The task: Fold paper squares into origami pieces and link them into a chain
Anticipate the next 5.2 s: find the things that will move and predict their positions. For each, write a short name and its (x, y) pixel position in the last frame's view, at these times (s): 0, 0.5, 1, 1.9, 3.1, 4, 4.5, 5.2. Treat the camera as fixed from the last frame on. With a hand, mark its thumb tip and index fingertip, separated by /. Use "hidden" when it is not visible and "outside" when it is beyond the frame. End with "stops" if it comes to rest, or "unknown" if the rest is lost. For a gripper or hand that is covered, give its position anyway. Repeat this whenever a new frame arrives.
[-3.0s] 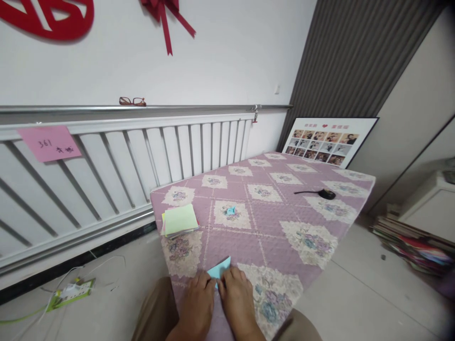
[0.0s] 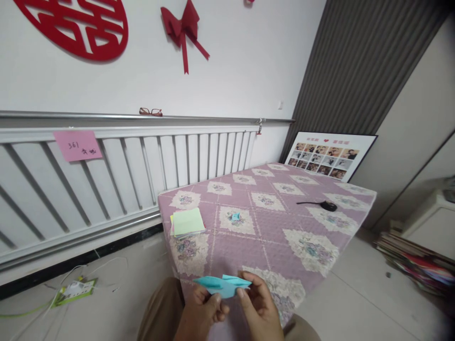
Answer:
light blue origami paper: (223, 285) (220, 293) (224, 301) (220, 299) (221, 292) (225, 301) (226, 294) (228, 310)
left hand: (222, 292)/(221, 293) (223, 299)/(222, 305) (224, 316)/(230, 311) (223, 301)/(223, 311) (220, 300)/(225, 306) (215, 299)/(220, 294) (219, 295)/(221, 287) (215, 300)/(219, 297)
right hand: (241, 287)/(241, 276) (234, 301)/(230, 305) (232, 307)/(235, 318) (227, 298)/(230, 317) (233, 306)/(224, 279) (232, 299)/(228, 281) (232, 298)/(226, 283) (242, 308)/(234, 289)

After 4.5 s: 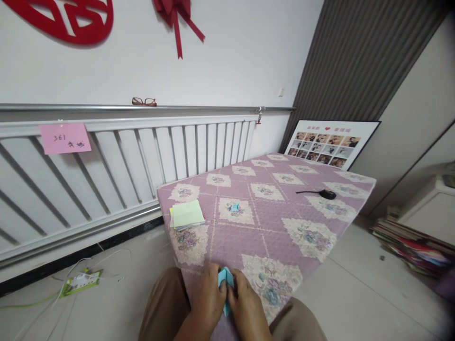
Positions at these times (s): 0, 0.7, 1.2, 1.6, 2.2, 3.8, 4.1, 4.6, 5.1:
light blue origami paper: (226, 281) (228, 295) (228, 297) (228, 297) (225, 294) (227, 294) (225, 296) (227, 288) (227, 288)
left hand: (219, 282)/(221, 274) (215, 286)/(220, 284) (222, 290)/(225, 286) (223, 298)/(229, 289) outside/(230, 310) (224, 334)/(228, 308) outside/(226, 309) (219, 295)/(226, 290) (219, 295)/(226, 290)
right hand: (232, 285)/(226, 271) (242, 294)/(234, 276) (242, 296)/(233, 292) (241, 304)/(228, 289) (233, 283)/(230, 266) (234, 270)/(229, 267) (235, 286)/(232, 284) (235, 277)/(233, 279) (237, 302)/(228, 287)

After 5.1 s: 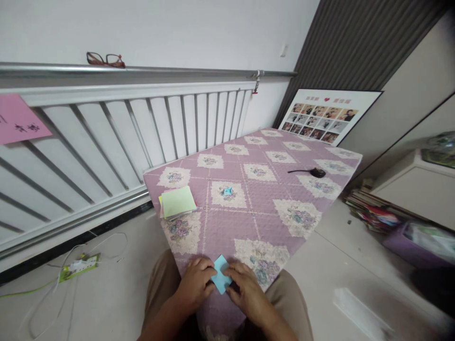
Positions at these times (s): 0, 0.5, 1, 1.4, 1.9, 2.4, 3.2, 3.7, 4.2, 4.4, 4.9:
left hand: (213, 283)/(220, 277) (212, 281)/(219, 277) (216, 282)/(219, 277) (210, 268)/(212, 273) (212, 265)/(209, 269) (208, 264)/(209, 263) (209, 279)/(219, 273) (213, 272)/(217, 273) (212, 263)/(214, 261) (213, 263)/(217, 265) (212, 283)/(218, 270)
right hand: (230, 287)/(221, 274) (229, 288)/(222, 279) (227, 283)/(223, 278) (231, 273)/(232, 278) (230, 265)/(234, 273) (230, 264)/(235, 271) (233, 281)/(220, 276) (233, 282)/(222, 277) (230, 279)/(217, 268) (227, 275)/(217, 266) (230, 272)/(219, 262)

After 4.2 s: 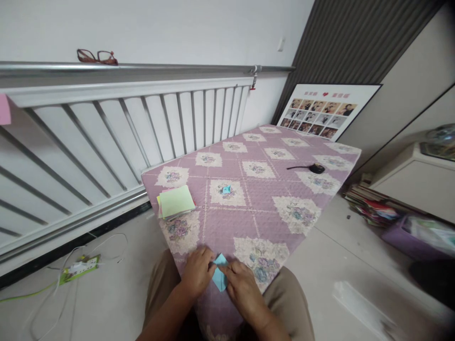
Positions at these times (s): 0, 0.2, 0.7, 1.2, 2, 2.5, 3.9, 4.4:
left hand: (212, 262)/(214, 261) (212, 262)/(216, 264) (212, 282)/(218, 269) (215, 274)/(219, 267) (214, 266)/(219, 267) (216, 271)/(215, 276) (214, 296)/(224, 286) (214, 298)/(223, 290)
right hand: (230, 278)/(217, 267) (227, 274)/(217, 265) (230, 271)/(219, 261) (219, 289)/(218, 263) (227, 274)/(219, 264) (227, 275)/(224, 282) (230, 275)/(226, 267) (228, 278)/(225, 274)

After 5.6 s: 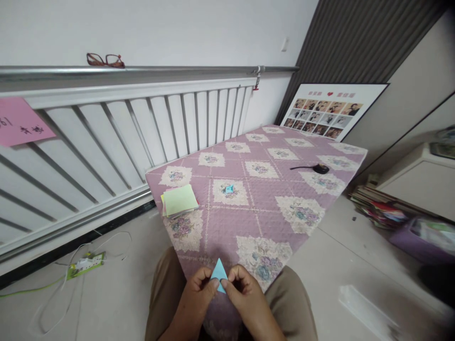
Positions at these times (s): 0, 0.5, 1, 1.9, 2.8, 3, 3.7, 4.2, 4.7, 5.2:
light blue origami paper: (220, 275) (224, 290) (225, 291) (228, 295) (230, 298) (228, 297) (227, 300) (226, 295) (226, 291) (225, 290)
left hand: (220, 279)/(218, 285) (221, 285)/(218, 292) (221, 288)/(219, 292) (223, 296)/(227, 271) (228, 301)/(224, 299) (225, 296)/(224, 298) (229, 314)/(224, 324) (226, 305)/(231, 304) (225, 296)/(228, 295) (225, 297)/(227, 294)
right hand: (221, 278)/(231, 285) (232, 288)/(227, 291) (226, 279)/(232, 285) (229, 298)/(229, 300) (231, 297)/(227, 306) (233, 295)/(227, 300) (233, 302)/(229, 309) (233, 301)/(232, 305) (227, 313)/(225, 299) (224, 312)/(220, 296)

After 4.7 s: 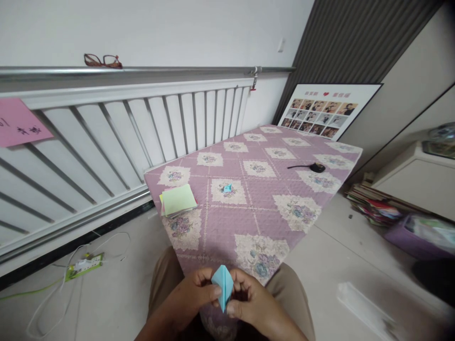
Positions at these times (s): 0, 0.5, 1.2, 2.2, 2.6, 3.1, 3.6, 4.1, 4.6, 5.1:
light blue origami paper: (223, 286) (223, 286) (222, 272) (227, 276) (226, 280) (224, 277) (220, 273) stops
left hand: (223, 291)/(226, 290) (222, 292)/(224, 290) (220, 284)/(218, 259) (221, 285)/(220, 293) (221, 288)/(224, 278) (215, 272)/(218, 273) (211, 271)/(214, 269) (212, 269)/(214, 273) (213, 277)/(214, 277) (212, 294)/(221, 282)
right hand: (225, 307)/(223, 294) (222, 307)/(218, 292) (224, 279)/(227, 285) (231, 265)/(234, 275) (228, 266)/(232, 277) (224, 265)/(226, 271) (229, 272)/(225, 268) (226, 271)/(227, 277) (229, 279)/(224, 281) (228, 273)/(225, 268)

